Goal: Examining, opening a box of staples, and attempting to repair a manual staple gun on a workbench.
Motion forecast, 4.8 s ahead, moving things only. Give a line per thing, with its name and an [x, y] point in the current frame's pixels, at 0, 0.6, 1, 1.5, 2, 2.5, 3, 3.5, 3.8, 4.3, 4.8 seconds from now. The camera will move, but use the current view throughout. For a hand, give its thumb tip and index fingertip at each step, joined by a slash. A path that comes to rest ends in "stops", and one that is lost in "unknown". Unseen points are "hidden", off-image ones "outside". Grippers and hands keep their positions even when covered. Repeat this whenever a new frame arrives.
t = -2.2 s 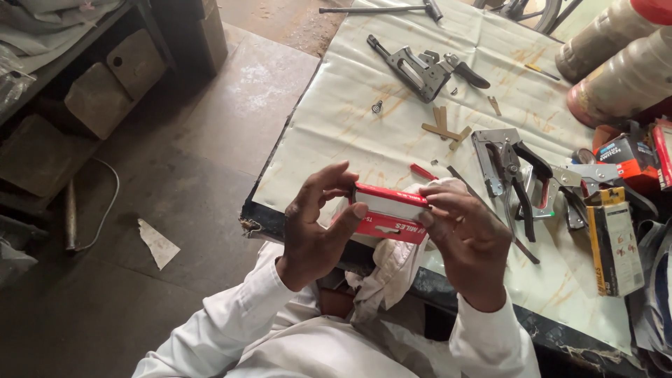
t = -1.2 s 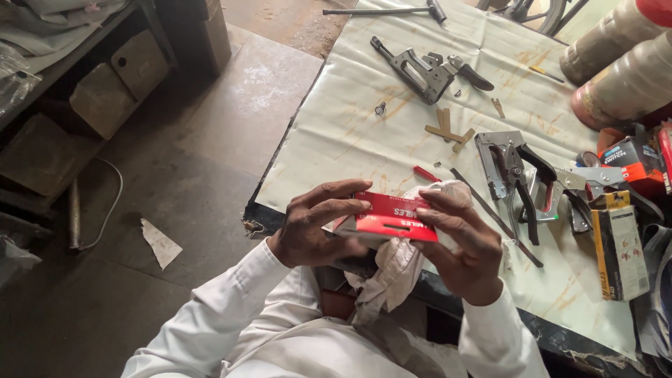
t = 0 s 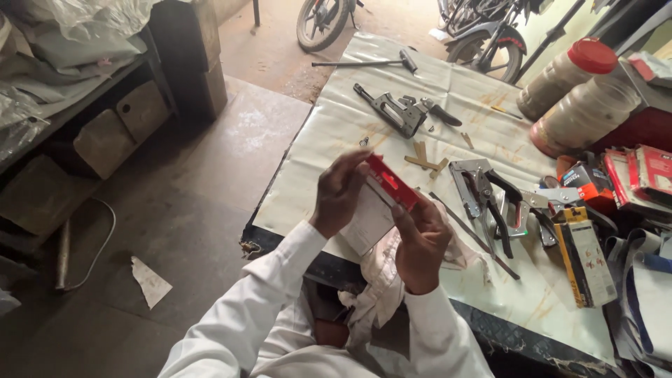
red Miles box with hang tab: [378, 205] [361, 198] [387, 197] [519, 168] outside outside stops
worn red Miles box: [654, 170] [654, 170] [654, 170] [654, 170] [654, 170] [654, 170] outside [643, 154] [632, 156] stops
black-handled pliers: [490, 208] [490, 208] [490, 208] [490, 208] [490, 208] [490, 208] [490, 208] [490, 208] [490, 208] [484, 193] [534, 202]
left hand: [367, 166]/[368, 152] [356, 189]/[360, 182] [379, 160]/[386, 166] [395, 134]/[391, 126] [388, 151]/[384, 133] [386, 146]/[381, 130] [387, 145]/[383, 130] [371, 141]/[368, 128] [372, 134]/[370, 122] [378, 138]/[379, 133] [401, 156]/[399, 155]
right hand: [399, 207]/[405, 190] [396, 214]/[405, 187] [398, 211]/[401, 189] [537, 195]/[529, 188] outside outside outside [658, 182]/[659, 182] [568, 171]/[569, 167] [477, 196]/[493, 189] [525, 209]/[543, 212]

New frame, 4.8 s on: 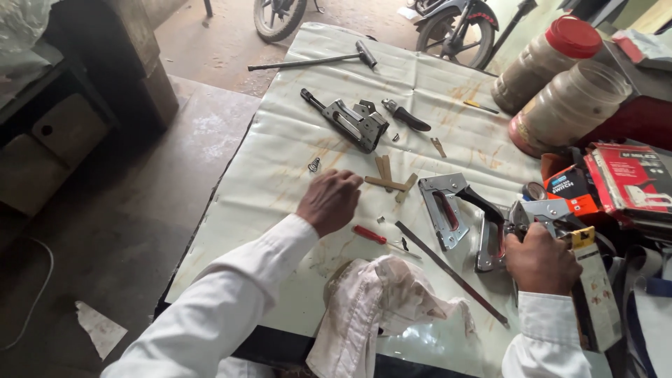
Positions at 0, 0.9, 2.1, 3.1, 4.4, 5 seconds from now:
white cloth rag: [370, 307] [370, 307] [380, 325] [564, 283] stops
silver staple gun with black handle: [446, 205] [446, 205] [446, 205] [445, 203] [356, 201] [350, 199]
dark hacksaw blade: [452, 272] [452, 272] [452, 272] [452, 272] hidden [417, 235]
small red screwdriver: [380, 239] [380, 239] [384, 244] [451, 234] stops
flat brass strip: [384, 184] [372, 187] [354, 179] stops
left hand: [357, 190]/[356, 187] [374, 168]/[370, 168] [372, 250]/[378, 235] [403, 274]/[400, 263] [327, 172]/[356, 182] [321, 169]/[339, 186]
right hand: [510, 236]/[530, 237] [517, 228]/[537, 228] [456, 315]/[437, 287] [439, 237]/[459, 222] [400, 212]/[402, 198] [410, 242]/[433, 252]

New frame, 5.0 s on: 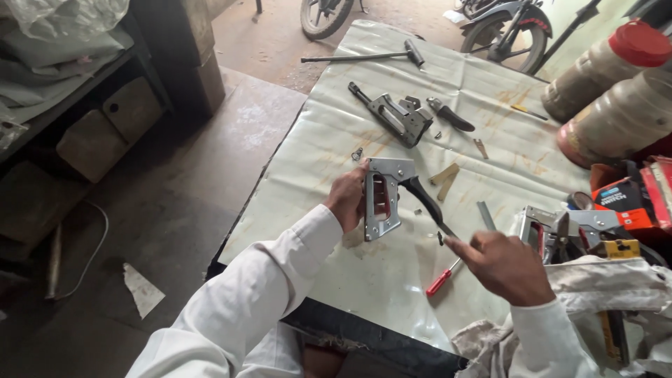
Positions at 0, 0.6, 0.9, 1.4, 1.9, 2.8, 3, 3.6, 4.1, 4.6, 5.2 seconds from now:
silver staple gun with black handle: [386, 192] [395, 189] [420, 204] [427, 215] [436, 226] outside outside outside outside outside [368, 265]
dark hacksaw blade: [449, 233] [460, 249] stops
left hand: [366, 159]/[381, 177] [387, 171]/[393, 173] [414, 188]/[424, 182] [425, 204]/[432, 216] [361, 229]/[361, 215] [454, 347]/[463, 336] [461, 353]/[462, 333] [456, 349]/[454, 326] [461, 355]/[460, 329] outside/[499, 367] [355, 280]/[351, 259]
right hand: [447, 235]/[467, 248] [461, 219]/[465, 211] [454, 225]/[416, 212] [436, 229]/[427, 220] [467, 260]/[451, 217] outside outside outside outside outside [519, 358]/[520, 347]

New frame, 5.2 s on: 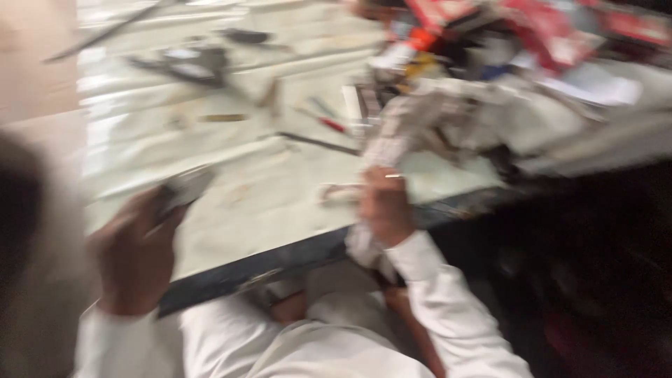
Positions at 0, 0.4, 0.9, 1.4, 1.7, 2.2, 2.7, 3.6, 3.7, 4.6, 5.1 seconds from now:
silver staple gun with black handle: [181, 192] [141, 173] [161, 175] [158, 167] [120, 129] [147, 171] [132, 176] [179, 195] [181, 195] [196, 202] [196, 199]
dark hacksaw blade: [317, 143] [297, 139] [275, 85] [279, 134] [249, 108] [303, 138] [304, 153] [308, 156] [306, 156] [309, 154] [309, 148]
left hand: [181, 212]/[165, 197] [155, 177]/[147, 170] [130, 158]/[156, 168] [147, 150]/[162, 157] [151, 141]/[147, 120] [182, 196]/[174, 184] [170, 206]/[164, 200] [190, 197]/[164, 176] [191, 196]/[167, 178] [193, 174]/[198, 167] [191, 174]/[197, 162]
right hand: [366, 188]/[363, 180] [308, 144]/[312, 139] [263, 96]/[258, 86] [218, 129]/[214, 124] [226, 108]/[221, 100] [211, 148]/[213, 144] [199, 167]/[203, 164] [200, 168]/[209, 168] [199, 168]/[208, 168] [196, 173]/[207, 174] [207, 171]/[211, 166]

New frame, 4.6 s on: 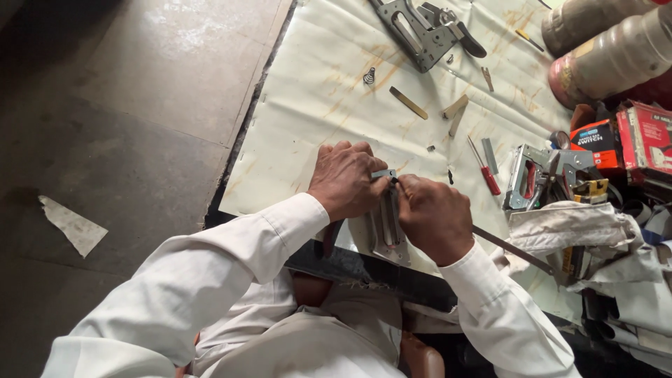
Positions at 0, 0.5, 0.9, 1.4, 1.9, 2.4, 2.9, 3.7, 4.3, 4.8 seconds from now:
silver staple gun with black handle: [383, 215] [388, 216] [388, 220] [387, 222] [386, 223] [391, 221] [391, 221] [391, 221] [391, 221] [368, 226]
dark hacksaw blade: [475, 228] [477, 222] [479, 220] [469, 228] [409, 183] [410, 169] [423, 163] [464, 154] [467, 157] [457, 240]
left hand: [387, 181]/[384, 170] [386, 179]/[389, 168] [390, 184]/[392, 178] [388, 179]/[394, 176] [395, 179]/[391, 173] [406, 165]/[394, 166] [405, 139]/[397, 143] [411, 138]/[410, 140] [394, 118]/[384, 117] [348, 204]/[351, 173]
right hand: [398, 187]/[399, 190] [403, 189]/[405, 184] [400, 199]/[406, 190] [404, 189]/[403, 185] [404, 184]/[396, 185] [411, 170]/[402, 175] [427, 166]/[416, 168] [466, 157]/[456, 158] [467, 160]/[458, 157] [380, 207]/[375, 199]

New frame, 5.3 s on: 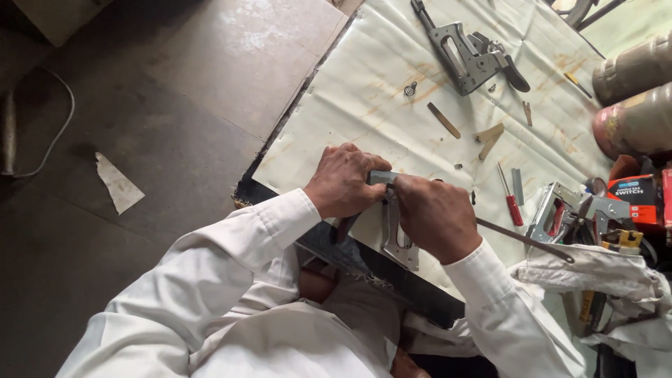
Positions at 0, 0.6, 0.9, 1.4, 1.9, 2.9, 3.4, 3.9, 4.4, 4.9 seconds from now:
dark hacksaw blade: [483, 223] [473, 236] [475, 225] [388, 187] [471, 230] [481, 217] [473, 217] [491, 248] [512, 282] [475, 220]
right hand: [398, 196]/[401, 193] [395, 203]/[400, 196] [395, 204]/[399, 194] [389, 185]/[394, 191] [391, 196]/[400, 192] [398, 185]/[396, 184] [395, 193]/[398, 189] [396, 192]/[399, 196] [395, 189]/[398, 193] [400, 199]/[402, 191]

